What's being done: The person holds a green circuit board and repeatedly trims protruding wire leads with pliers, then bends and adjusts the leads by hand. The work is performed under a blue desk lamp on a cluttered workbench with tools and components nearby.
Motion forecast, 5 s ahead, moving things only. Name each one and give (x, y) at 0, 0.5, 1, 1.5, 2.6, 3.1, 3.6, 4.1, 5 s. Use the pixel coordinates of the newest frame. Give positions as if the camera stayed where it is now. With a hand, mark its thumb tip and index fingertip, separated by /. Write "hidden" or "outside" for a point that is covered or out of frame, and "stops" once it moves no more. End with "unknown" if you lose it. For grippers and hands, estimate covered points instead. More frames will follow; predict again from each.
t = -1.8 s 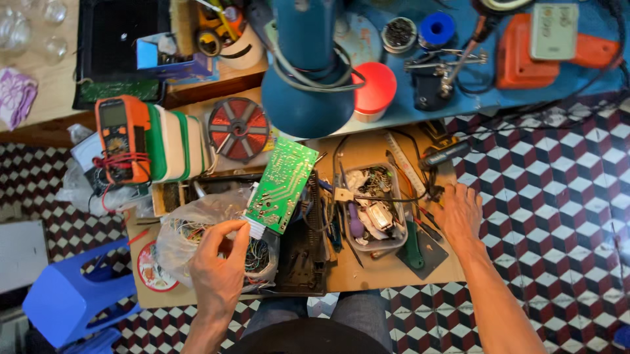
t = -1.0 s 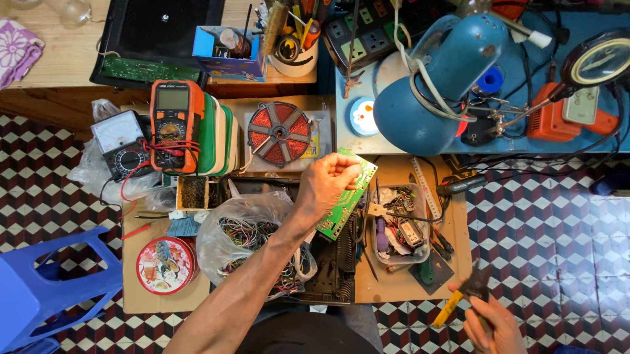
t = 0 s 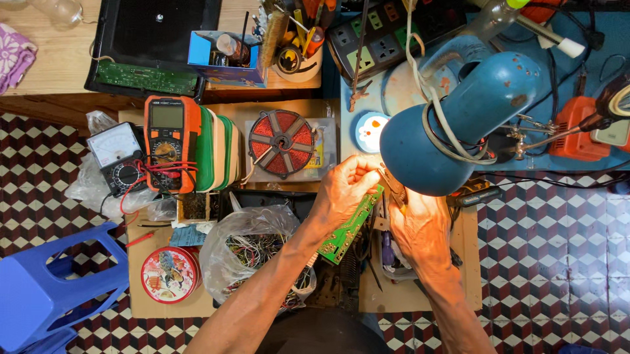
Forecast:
yellow-handled pliers: (396, 191) (395, 194) (395, 191) (393, 191) (462, 219) (432, 231) (411, 228) (397, 222) (428, 214)
left hand: (377, 174)/(380, 170) (372, 177)/(375, 175) (373, 175)/(376, 173) (372, 176)/(374, 174) (373, 209)/(374, 211) (377, 201)/(379, 198) (378, 201)/(380, 196) (375, 199)/(379, 195) (373, 190)/(378, 189)
right hand: (394, 199)/(399, 174) (389, 199)/(397, 175) (389, 197)/(399, 177) (391, 196)/(401, 178) (445, 223)/(441, 227) (415, 233)/(411, 231) (391, 230)/(400, 217) (378, 231)/(395, 206) (412, 215)/(418, 206)

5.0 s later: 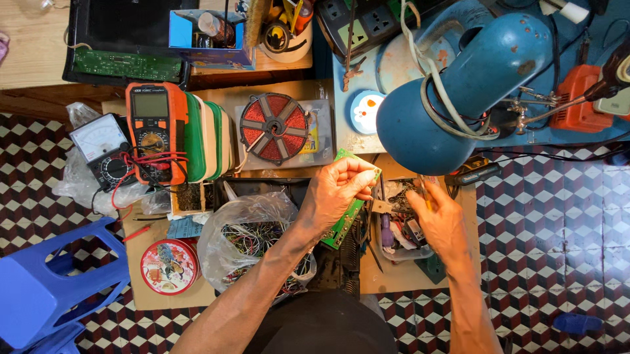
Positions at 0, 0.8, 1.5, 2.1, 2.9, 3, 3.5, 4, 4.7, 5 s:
yellow-handled pliers: (426, 194) (398, 194) (399, 186) (396, 185) (398, 186) (397, 187) (398, 188) (396, 187) (396, 187) (411, 194)
left hand: (370, 173)/(375, 172) (369, 174)/(373, 171) (357, 163)/(364, 161) (364, 167)/(369, 160) (359, 165)/(362, 165) (360, 165)/(364, 166) (360, 166)/(368, 166) (358, 166)/(366, 169) (358, 167)/(365, 162) (341, 173)/(347, 168)
right hand: (410, 196)/(416, 186) (383, 203)/(395, 177) (387, 192)/(396, 173) (386, 197)/(389, 179) (388, 198)/(387, 186) (387, 200)/(386, 188) (389, 203)/(387, 189) (387, 202)/(386, 190) (387, 202)/(387, 187) (401, 209)/(399, 199)

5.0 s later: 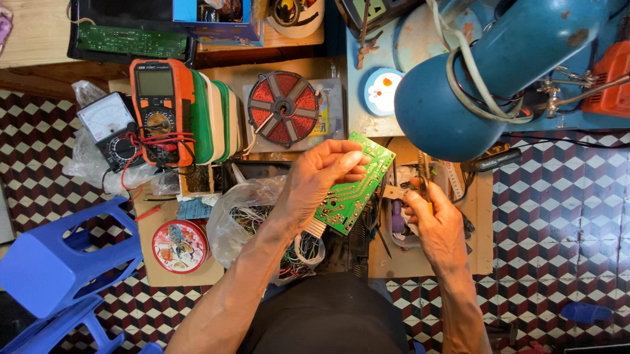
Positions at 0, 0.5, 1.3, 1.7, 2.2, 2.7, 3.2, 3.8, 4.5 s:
yellow-handled pliers: (424, 179) (416, 194) (417, 200) (426, 194) stops
left hand: (352, 156)/(358, 151) (330, 169)/(333, 162) (355, 154)/(349, 150) (352, 170)/(350, 159) (358, 179)/(354, 158) (354, 156)/(347, 140) (358, 162)/(353, 142) (357, 161)/(353, 143) (363, 161)/(363, 141)
right hand: (412, 194)/(410, 183) (407, 204)/(431, 190) (411, 207)/(432, 196) (359, 196)/(359, 180) (360, 194)/(362, 188) (387, 181)/(384, 180) (382, 185)/(380, 181) (380, 182)/(375, 182) (389, 181)/(384, 181)

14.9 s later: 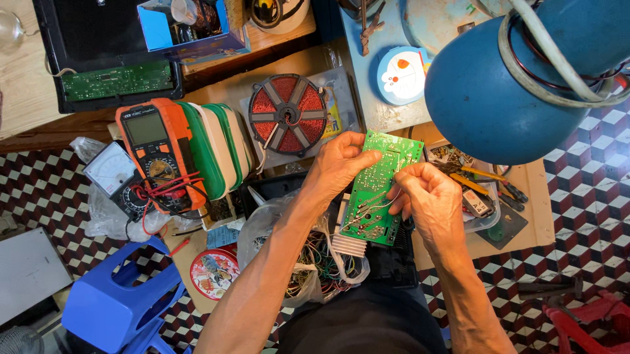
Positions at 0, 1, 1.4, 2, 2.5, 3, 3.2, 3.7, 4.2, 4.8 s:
left hand: (377, 154)/(374, 145) (379, 158)/(372, 145) (379, 161)/(370, 144) (374, 161)/(368, 142) (373, 169)/(366, 140) stops
right hand: (401, 173)/(395, 180) (402, 173)/(396, 179) (401, 173)/(396, 178) (398, 172)/(395, 178) (397, 171)/(393, 176) (397, 172)/(394, 177) (397, 172)/(394, 177) (391, 174)/(389, 178) stops

